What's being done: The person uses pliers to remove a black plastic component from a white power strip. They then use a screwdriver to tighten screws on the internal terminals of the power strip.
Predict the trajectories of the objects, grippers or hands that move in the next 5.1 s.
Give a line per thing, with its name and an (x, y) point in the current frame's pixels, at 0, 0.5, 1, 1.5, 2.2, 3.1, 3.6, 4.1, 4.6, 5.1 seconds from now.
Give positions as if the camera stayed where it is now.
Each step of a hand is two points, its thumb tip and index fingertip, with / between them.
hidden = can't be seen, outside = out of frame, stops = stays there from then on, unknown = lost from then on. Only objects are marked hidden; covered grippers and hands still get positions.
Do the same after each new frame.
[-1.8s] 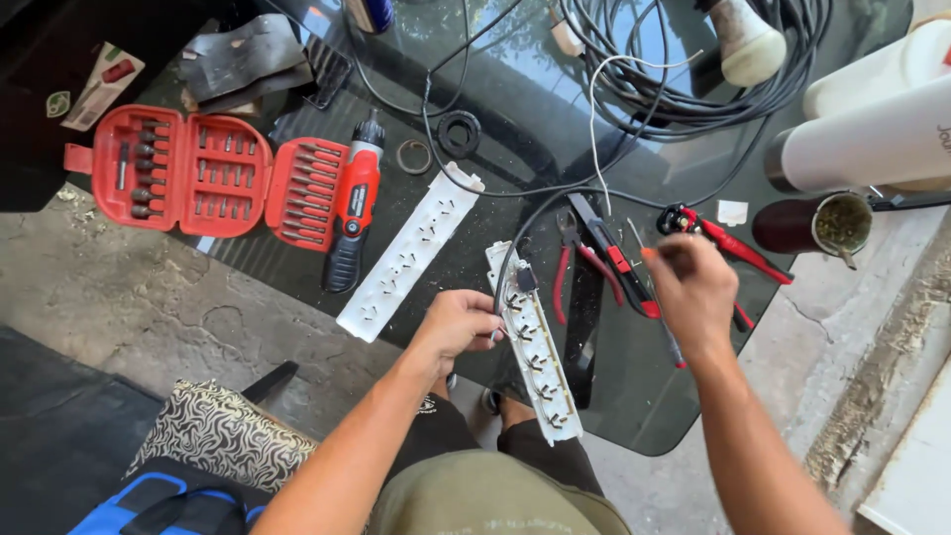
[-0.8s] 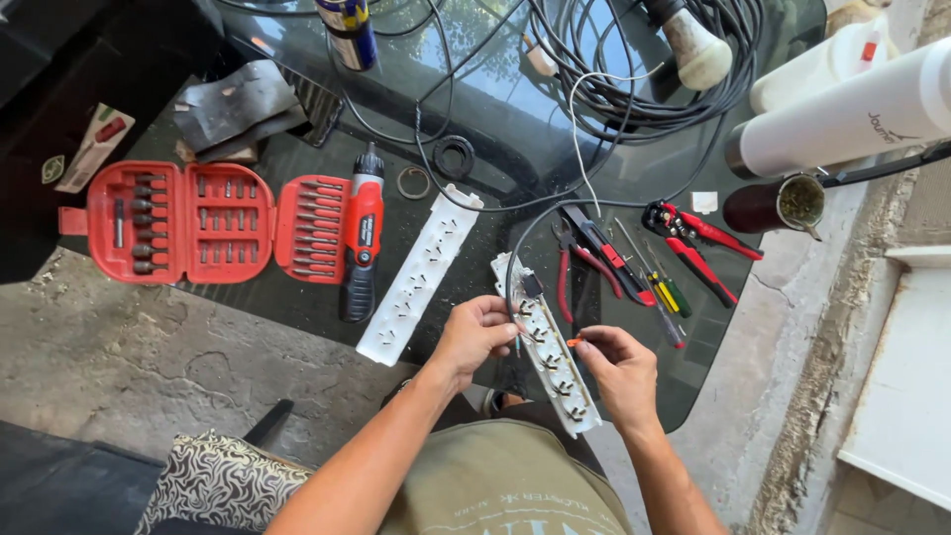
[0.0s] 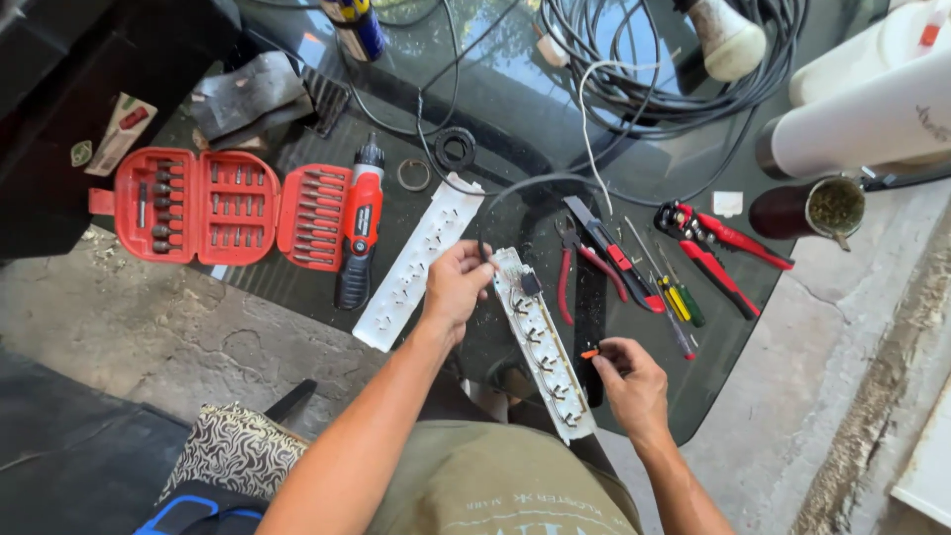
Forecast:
white power strip base with exposed terminals: (541, 346) (534, 336) (527, 333) (530, 323) stops
black power cable: (547, 178) (558, 157) (558, 151) (557, 151) (569, 147) stops
clear tester screwdriver with red cap: (675, 325) (675, 325) (675, 325) (675, 325) hidden (683, 333) (615, 280) (575, 307) (548, 308) (544, 309)
left hand: (489, 272)/(492, 253) (497, 249)/(501, 233) (504, 244)/(509, 229) (496, 238)/(501, 224) (491, 238)/(497, 217) (493, 240)/(497, 223) (491, 239)/(498, 228) (491, 245)/(501, 232) stops
right hand: (600, 361)/(600, 350) (554, 312)/(561, 298) (524, 264)/(522, 267) (549, 293)/(552, 281) (661, 275)/(663, 269) (684, 346)/(691, 337) (623, 297)/(631, 288) (547, 310)/(565, 287) (512, 331)/(549, 291) (511, 335)/(547, 292)

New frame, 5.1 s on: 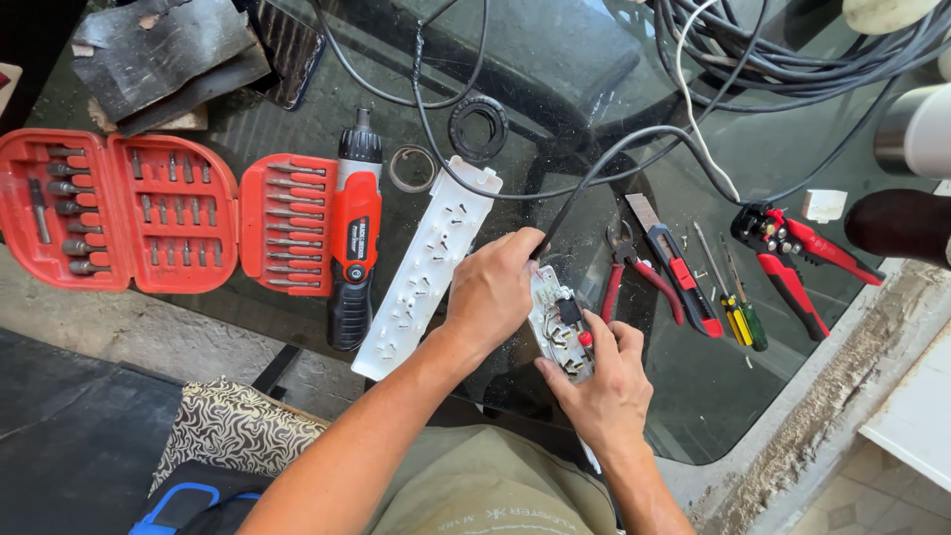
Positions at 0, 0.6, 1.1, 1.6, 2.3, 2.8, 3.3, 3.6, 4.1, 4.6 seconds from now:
white power strip base with exposed terminals: (571, 357) (569, 358) (568, 357) (569, 358) (568, 358) (568, 358) (576, 374) stops
black power cable: (636, 135) (636, 135) (637, 127) (643, 132) (647, 133) (653, 142) (656, 144) (657, 147) (652, 153) (651, 153)
clear tester screwdriver with red cap: (584, 336) (583, 337) (583, 335) (582, 335) (580, 335) (580, 334) (639, 338) (656, 339) (565, 345) (552, 340)
left hand: (526, 269)/(537, 255) (530, 271)/(534, 265) (526, 266)/(535, 259) (519, 263)/(525, 276) (532, 273)/(529, 276) (537, 273)/(534, 274) (539, 273)/(541, 268) (539, 274)/(542, 269) (536, 275)/(541, 271) (542, 274)/(555, 261)
right hand: (542, 364)/(588, 314) (542, 364)/(587, 314) (542, 363)/(587, 314) (541, 363)/(588, 313) (542, 362)/(586, 313) (542, 362)/(587, 313) (635, 342)/(634, 324) (662, 344)/(676, 327) (596, 350)/(593, 336) (584, 342)/(583, 326)

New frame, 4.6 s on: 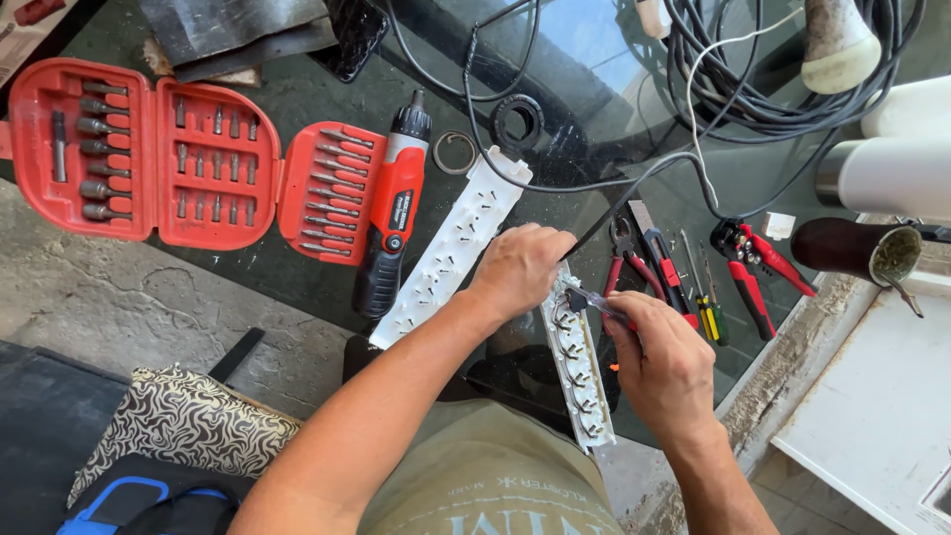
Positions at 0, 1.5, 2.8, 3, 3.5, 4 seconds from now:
right hand: (609, 314)/(610, 299) (615, 306)/(614, 306) (613, 298)/(614, 300) (610, 304)/(618, 319) (616, 297)/(618, 305) (602, 298)/(619, 320)

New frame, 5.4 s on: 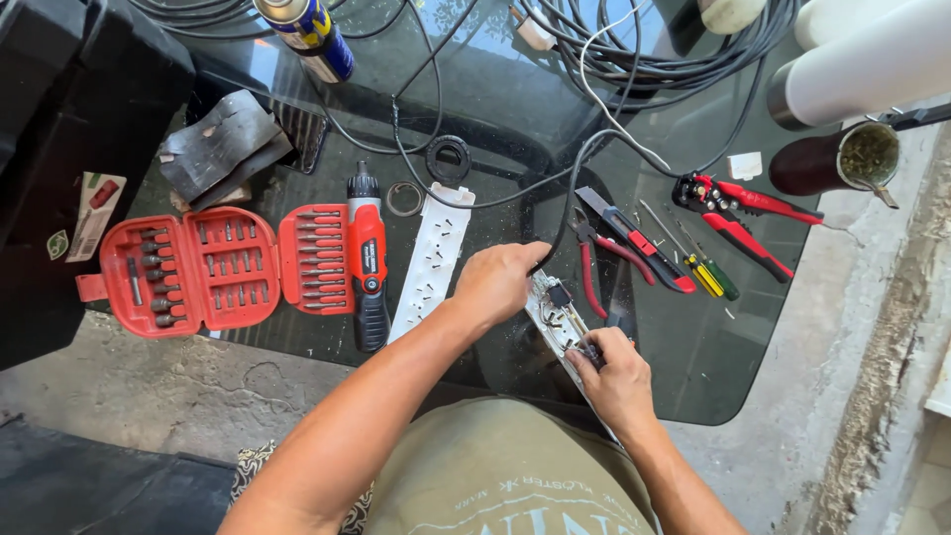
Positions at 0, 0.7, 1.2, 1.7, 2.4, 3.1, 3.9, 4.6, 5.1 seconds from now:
left hand: (524, 282)/(546, 255) (530, 282)/(533, 257) (525, 277)/(538, 262) (521, 274)/(538, 253) (520, 283)/(530, 285) stops

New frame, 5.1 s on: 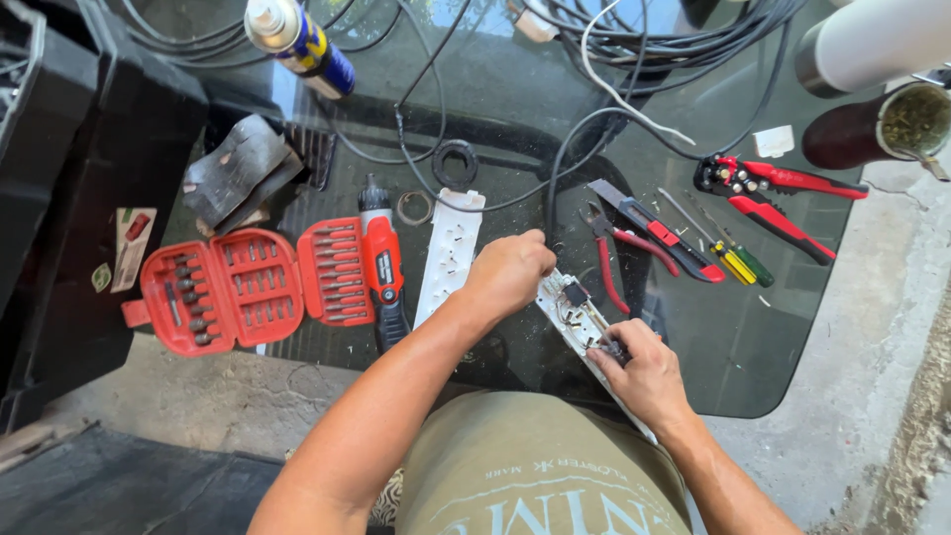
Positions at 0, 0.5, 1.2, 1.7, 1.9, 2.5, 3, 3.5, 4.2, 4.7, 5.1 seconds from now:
clear tester screwdriver with red cap: (606, 339) (614, 334) (587, 296) (572, 296) (569, 298) (570, 305) (558, 298) (565, 289) stops
left hand: (534, 269)/(542, 279) (534, 271)/(543, 275) (538, 264)/(548, 276) (538, 263)/(548, 275) (538, 262)/(549, 274) (539, 261)/(547, 275) (539, 261)/(547, 275) (542, 259)/(548, 273) (543, 265)/(541, 254) stops
right hand: (591, 352)/(606, 343) (607, 352)/(611, 328) (588, 299)/(599, 282) (569, 299)/(574, 288) (566, 301)/(571, 289) (571, 307)/(560, 292) (566, 304)/(550, 281) (564, 297)/(555, 271) (573, 289)/(565, 263) (571, 290)/(571, 271) (590, 289)/(570, 288)

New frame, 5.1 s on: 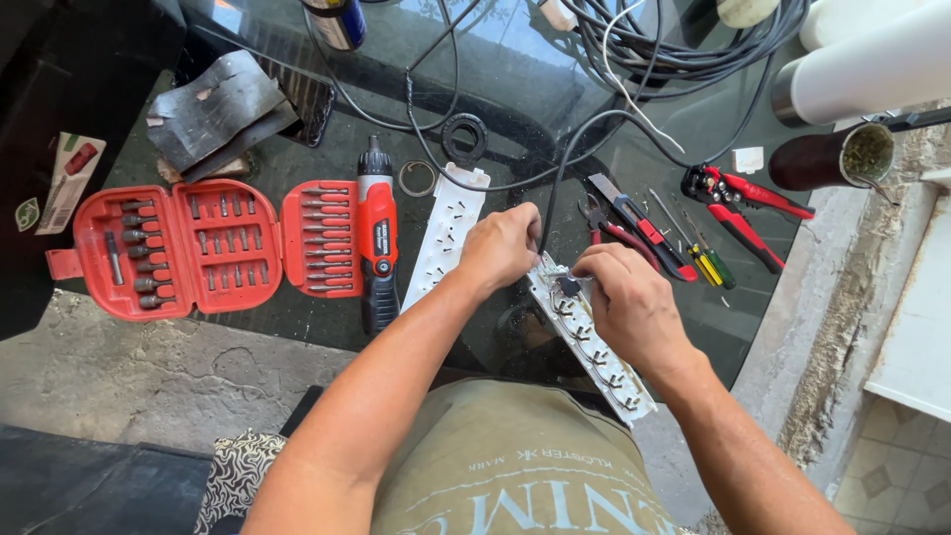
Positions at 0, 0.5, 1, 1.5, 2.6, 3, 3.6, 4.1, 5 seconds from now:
left hand: (536, 262)/(534, 240) (533, 262)/(530, 254) (538, 262)/(530, 257) (536, 264)/(529, 257) (533, 267)/(528, 274) (533, 264)/(532, 273) (531, 268)/(529, 275) (530, 266)/(528, 275) (534, 267)/(536, 275)
right hand: (593, 277)/(576, 275) (574, 288)/(568, 291) (571, 287)/(573, 282) (566, 292)/(565, 292) (571, 344)/(589, 313) stops

